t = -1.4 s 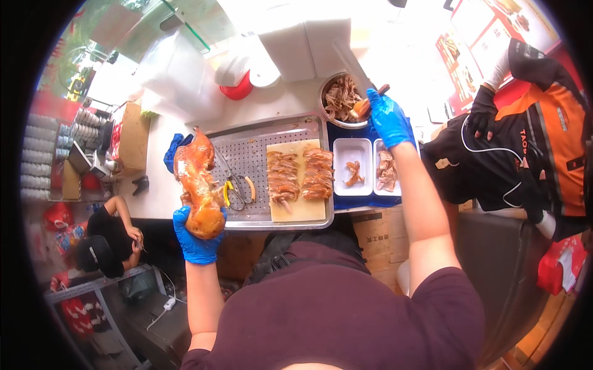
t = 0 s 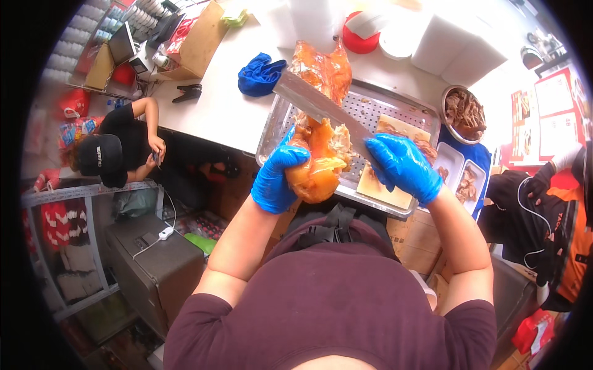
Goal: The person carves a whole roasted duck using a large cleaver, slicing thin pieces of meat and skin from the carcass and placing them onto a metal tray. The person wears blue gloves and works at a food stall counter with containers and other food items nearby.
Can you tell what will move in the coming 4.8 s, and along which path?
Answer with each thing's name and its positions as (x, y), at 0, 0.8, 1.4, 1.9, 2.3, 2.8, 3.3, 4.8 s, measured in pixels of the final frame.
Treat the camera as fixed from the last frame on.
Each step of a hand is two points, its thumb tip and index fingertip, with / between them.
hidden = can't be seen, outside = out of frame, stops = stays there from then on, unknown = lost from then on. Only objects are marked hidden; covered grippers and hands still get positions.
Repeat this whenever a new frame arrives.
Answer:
whole roasted duck: (318, 125) (328, 141) (373, 120) (329, 115) (348, 122) (334, 125) (349, 135) (363, 123)
large carving knife: (326, 111) (320, 77) (436, 90) (452, 140) (393, 90) (331, 83) (312, 85) (349, 78)
left hand: (304, 155)/(323, 118) (306, 132)/(333, 124) (350, 126)/(369, 117) (308, 134)/(321, 117) (336, 165)/(341, 122) (324, 167)/(331, 121) (342, 180)/(350, 127) (372, 164)/(367, 116)
right hand: (365, 144)/(368, 150) (344, 129)/(348, 127) (423, 151)/(405, 143) (445, 182)/(454, 169) (420, 154)/(418, 129) (368, 129)/(372, 124) (360, 123)/(368, 122) (367, 143)/(392, 137)

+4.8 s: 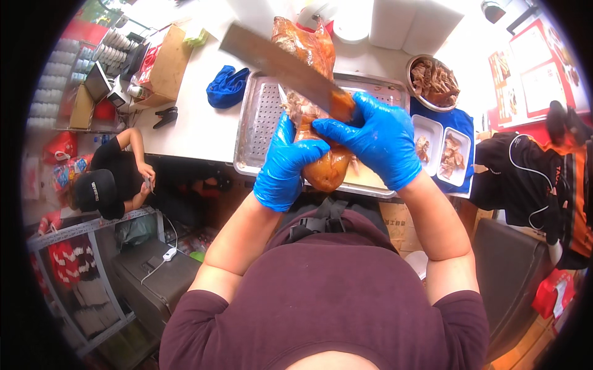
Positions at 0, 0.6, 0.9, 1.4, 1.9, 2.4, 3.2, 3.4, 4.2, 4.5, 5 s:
whole roasted duck: (310, 109) (278, 110) (289, 124) (296, 123) (295, 121) (298, 119) (325, 119) (333, 118) (341, 125) (332, 112) (295, 97)
large carving knife: (287, 70) (425, 60) (439, 107) (442, 104) (295, 82) (263, 102) (295, 89) (296, 86) (322, 73) (391, 60) (447, 71)
slice of duck meat with skin: hidden hidden hidden hidden hidden hidden hidden hidden (373, 122) (394, 122) (439, 119)
left hand: (324, 147)/(317, 102) (252, 142)/(277, 113) (271, 151)/(289, 127) (309, 155)/(278, 129) (294, 153)/(299, 127) (301, 153)/(298, 116) (336, 150)/(330, 110) (344, 150)/(336, 106) (350, 134)/(358, 119) (334, 128)/(336, 110) (305, 123)/(297, 89)
right hand: (315, 127)/(347, 118) (422, 110)/(419, 120) (447, 150)/(446, 133) (433, 152)/(440, 140) (330, 108)/(334, 110) (312, 131)/(323, 117) (327, 137)/(356, 127) (325, 138)/(355, 125) (346, 134)/(350, 122) (372, 127)/(367, 127) (437, 118)/(430, 117)

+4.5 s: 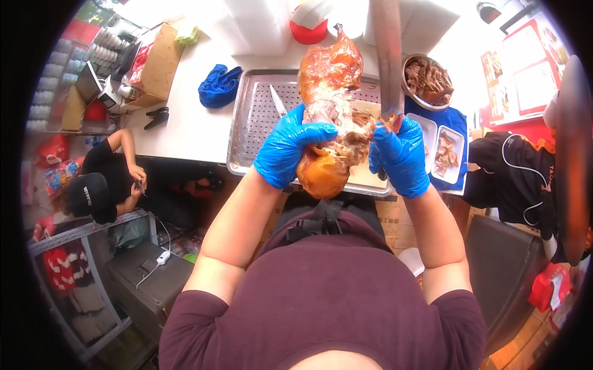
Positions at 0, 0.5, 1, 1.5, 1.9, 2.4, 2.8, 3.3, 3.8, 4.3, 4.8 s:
whole roasted duck: (329, 113) (291, 97) (293, 109) (308, 117) (299, 111) (311, 110) (308, 112) (328, 125) (318, 131) (331, 120) (347, 112)
large carving knife: (389, 60) (443, 71) (432, 107) (274, 92) (269, 120) (414, 59) (429, 97) (325, 63) (310, 92) (301, 85) (307, 90)
slice of duck meat with skin: (391, 122) (435, 119) hidden hidden hidden hidden hidden hidden hidden hidden hidden
left hand: (331, 129)/(333, 110) (301, 124)/(293, 89) (296, 138)/(292, 105) (317, 144)/(308, 106) (315, 150)/(315, 125) (311, 128)/(317, 100) (308, 130)/(315, 109) (320, 138)/(335, 118) (312, 146)/(332, 119) (349, 140)/(351, 107) (364, 130)/(362, 116)
right hand: (369, 127)/(364, 127) (433, 118)/(425, 117) (427, 134)/(433, 135) (342, 127)/(331, 113) (303, 158)/(339, 143) (376, 122)/(372, 129) (439, 131)/(438, 137) (389, 93)/(401, 94) (365, 106)/(383, 104) (337, 121)/(361, 102) (338, 127)/(364, 126)

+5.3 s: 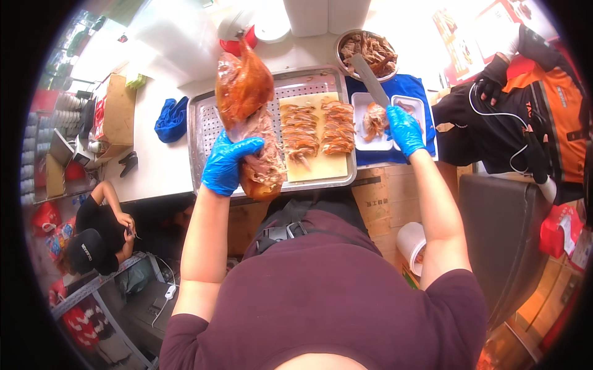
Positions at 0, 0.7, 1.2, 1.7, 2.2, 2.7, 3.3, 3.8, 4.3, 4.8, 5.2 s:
whole roasted duck: (250, 122) (253, 126) (243, 131) (261, 114) (268, 110) (248, 111) (252, 118) (249, 122) (218, 127) (237, 129) (253, 131)
large carving knife: (371, 81) (227, 83) (223, 89) (229, 77) (248, 95) (367, 88) (203, 30) (209, 71) (378, 54) (359, 81) (248, 45)
slice of duck meat with skin: hidden hidden hidden (276, 98) (287, 124) (374, 119) hidden hidden hidden hidden hidden
left hand: (256, 143)/(253, 119) (251, 136)/(262, 112) (244, 146)/(261, 111) (281, 125)/(274, 99) (278, 118)/(268, 105) (262, 127)/(256, 104) (258, 134)/(258, 109) (259, 133)/(257, 115) (222, 119)/(217, 107) (246, 129)/(242, 118) (261, 138)/(259, 120)
right hand: (383, 115)/(389, 110) (293, 79)/(313, 77) (278, 97)/(297, 88) (259, 115)/(283, 93) (274, 132)/(291, 124) (378, 121)/(385, 117) (268, 48)/(283, 60) (250, 104)/(285, 92) (389, 93)/(387, 105) (364, 108)/(378, 109) (309, 71)/(317, 83)

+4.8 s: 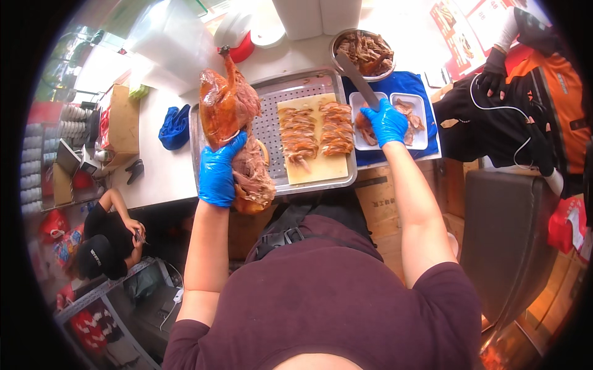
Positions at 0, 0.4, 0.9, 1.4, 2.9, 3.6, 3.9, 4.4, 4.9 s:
whole roasted duck: (234, 134) (249, 135) (227, 149) (228, 148) (223, 142) (224, 133) (230, 132) (245, 142) (226, 144)
large carving knife: (358, 80) (238, 52) (181, 73) (174, 79) (378, 79) (207, 79) (194, 73) (190, 124) (385, 95)
left hand: (242, 134)/(239, 124) (256, 142)/(256, 125) (215, 153)/(233, 128) (219, 141)/(233, 122) (225, 138)/(223, 129) (231, 131)/(227, 121) (237, 132)/(229, 119) (236, 127)/(247, 117) (224, 131)/(225, 124)
right hand: (363, 108)/(379, 109) (298, 73)/(309, 85) (228, 90)/(241, 106) (196, 130)/(224, 116) (384, 110)/(396, 106) (250, 104)/(268, 108) (224, 121)/(251, 107) (232, 136)/(252, 124) (395, 129)/(397, 124)

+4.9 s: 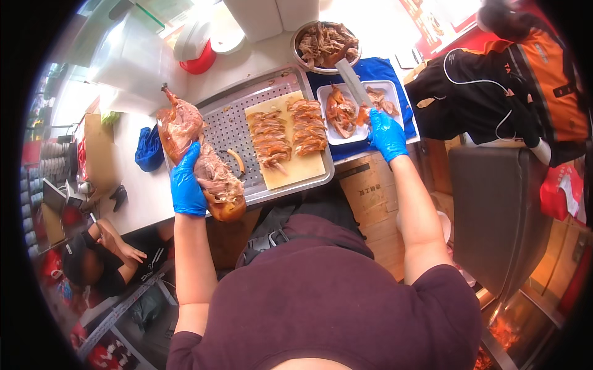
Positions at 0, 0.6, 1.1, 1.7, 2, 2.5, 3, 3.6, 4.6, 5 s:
whole roasted duck: (199, 159) (205, 154) (196, 151) (198, 147) (203, 146) (217, 133) (223, 123) (204, 157) (197, 150) (196, 141)
large carving knife: (355, 84) (350, 53) (174, 97) (152, 97) (155, 108) (177, 100) (182, 88) (383, 71) (162, 104) (156, 99)
left hand: (194, 146)/(195, 138) (212, 154)/(213, 146) (212, 157)/(203, 134) (216, 148)/(197, 128) (218, 145)/(204, 126) (231, 134)/(209, 118) (234, 119)/(229, 111) (210, 152)/(205, 151) (216, 153)/(196, 126) (216, 146)/(194, 128)
right hand: (369, 118)/(370, 111) (355, 89)/(362, 91) (219, 120)/(232, 120) (180, 140)/(206, 119) (184, 135)/(209, 118) (209, 128)/(229, 113) (218, 123)/(238, 115) (392, 98)/(392, 113) (200, 124)/(218, 118) (181, 137)/(211, 123)

